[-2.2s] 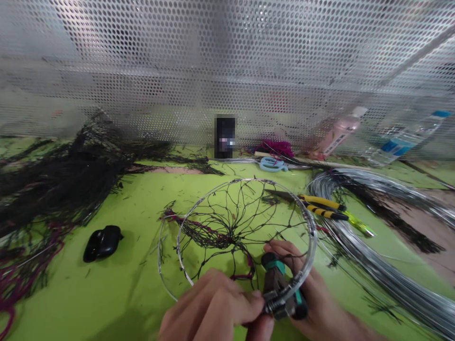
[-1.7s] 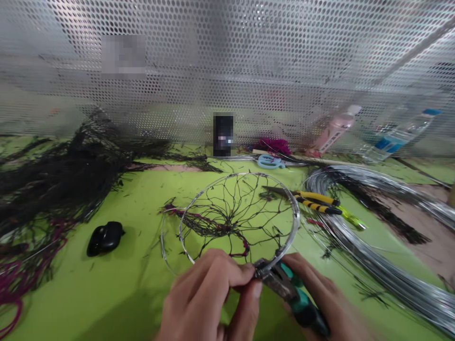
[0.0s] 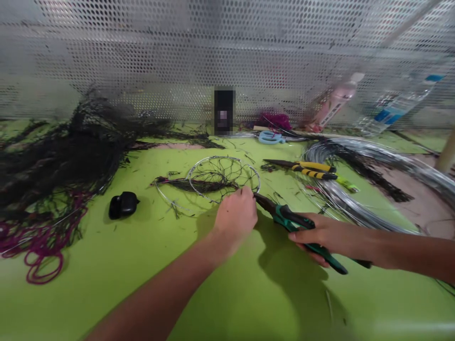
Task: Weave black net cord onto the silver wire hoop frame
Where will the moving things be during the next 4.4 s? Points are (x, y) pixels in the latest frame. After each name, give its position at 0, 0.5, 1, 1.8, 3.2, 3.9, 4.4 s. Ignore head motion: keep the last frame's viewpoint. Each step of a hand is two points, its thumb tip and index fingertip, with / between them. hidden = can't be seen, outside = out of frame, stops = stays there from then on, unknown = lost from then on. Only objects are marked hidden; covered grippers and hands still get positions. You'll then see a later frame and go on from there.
silver wire hoop with black net: (224, 179) (219, 183) (217, 167) (219, 160) (220, 171) (219, 135) (206, 139)
green-handled pliers: (294, 224) (325, 228) (310, 224) (279, 218) (279, 226) (260, 199) (255, 198)
left hand: (259, 206)/(251, 197) (248, 204)/(246, 204) (246, 191)/(247, 192) (238, 189)/(249, 180) (234, 194)/(243, 183) (204, 168)/(221, 159) (202, 176)/(216, 161)
right hand: (280, 240)/(295, 238) (321, 236)/(325, 250) unknown

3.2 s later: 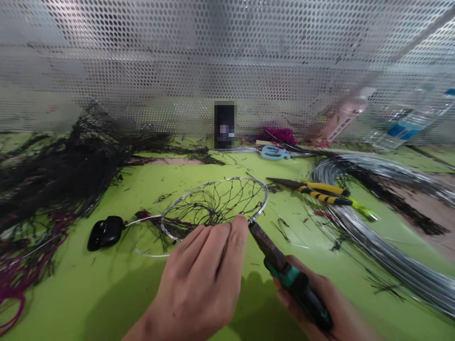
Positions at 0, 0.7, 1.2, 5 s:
silver wire hoop with black net: (215, 208) (208, 181) (190, 186) (226, 228)
green-handled pliers: (288, 275) (264, 243) (258, 245) hidden
left hand: (231, 241)/(242, 226) (185, 226)/(208, 216) (184, 234)/(199, 223) (256, 269)/(263, 282)
right hand: (284, 290)/(276, 292) (260, 260)/(241, 232) (249, 261)/(232, 225) unknown

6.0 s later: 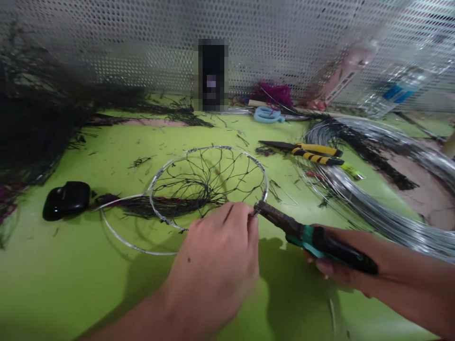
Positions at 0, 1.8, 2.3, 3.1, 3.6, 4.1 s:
green-handled pliers: (313, 241) outside (366, 142) (354, 142) (351, 147) (314, 167)
right hand: (317, 263)/(301, 249) (432, 147)/(390, 142) (333, 145)/(322, 125) (322, 150)/(341, 79) (318, 147)/(348, 84) (291, 167)/(289, 145)

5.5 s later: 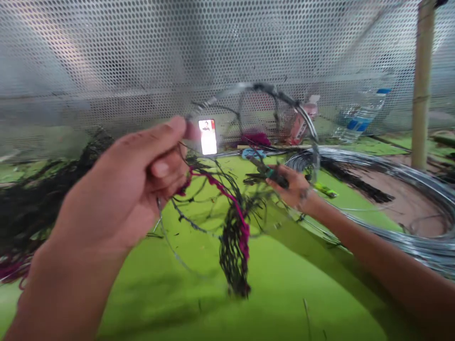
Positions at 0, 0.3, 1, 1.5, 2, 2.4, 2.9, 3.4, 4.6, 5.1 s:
silver wire hoop with black net: hidden (232, 153) (234, 222) (232, 223) (233, 226) (233, 228) (233, 223) (214, 217) stops
green-handled pliers: hidden (274, 163) (263, 188) (249, 210) (247, 209) (250, 209) (264, 171) (295, 247) (289, 268) (281, 200)

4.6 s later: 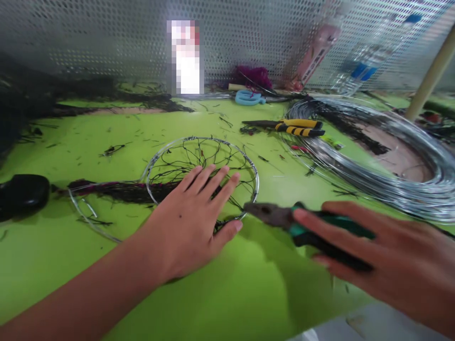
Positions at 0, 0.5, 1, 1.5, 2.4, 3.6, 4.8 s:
green-handled pliers: (309, 225) (287, 150) (282, 152) (276, 146) (296, 156) (308, 164) (283, 185)
short silver wire piece: hidden hidden hidden hidden (251, 151) (254, 191) (271, 148)
left hand: (242, 220)/(239, 175) (244, 223)/(255, 203) (245, 225)/(255, 203) (250, 224)/(262, 196) (238, 182)/(238, 187) (259, 188)/(280, 153) (249, 198)/(263, 186)
right hand: (319, 248)/(294, 213) (289, 161)/(285, 139) (286, 156)/(272, 143) (275, 155)/(266, 142) (292, 159)/(292, 148) (307, 194)/(295, 198) (281, 204)/(290, 212)

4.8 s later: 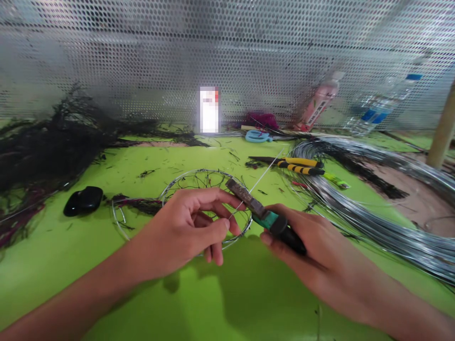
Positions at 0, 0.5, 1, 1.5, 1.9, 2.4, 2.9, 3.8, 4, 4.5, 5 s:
green-handled pliers: (269, 219) (264, 218) (266, 218) (320, 177) (278, 190) (284, 196) stops
short silver wire piece: (252, 189) (250, 191) (250, 193) (250, 201) (249, 206) (259, 230) (278, 268) (242, 238) (238, 230) (243, 222) (245, 219)
left hand: (233, 225)/(245, 218) (232, 226)/(243, 219) (240, 219)/(240, 220) (234, 218)/(233, 223) (244, 233)/(238, 235) (263, 256)/(252, 257) (265, 256)/(252, 249) (239, 219)/(228, 221) (231, 213)/(224, 211) (187, 267)/(199, 243) unknown
right hand: (263, 235)/(273, 244) (258, 235)/(265, 234) (259, 236)/(264, 241) (300, 180)/(306, 196) (270, 195)/(264, 178) (263, 227)/(259, 230) (264, 246)/(254, 249) (257, 239)/(238, 225) (250, 226)/(234, 233) (248, 227)/(229, 220) (246, 224)/(231, 218)

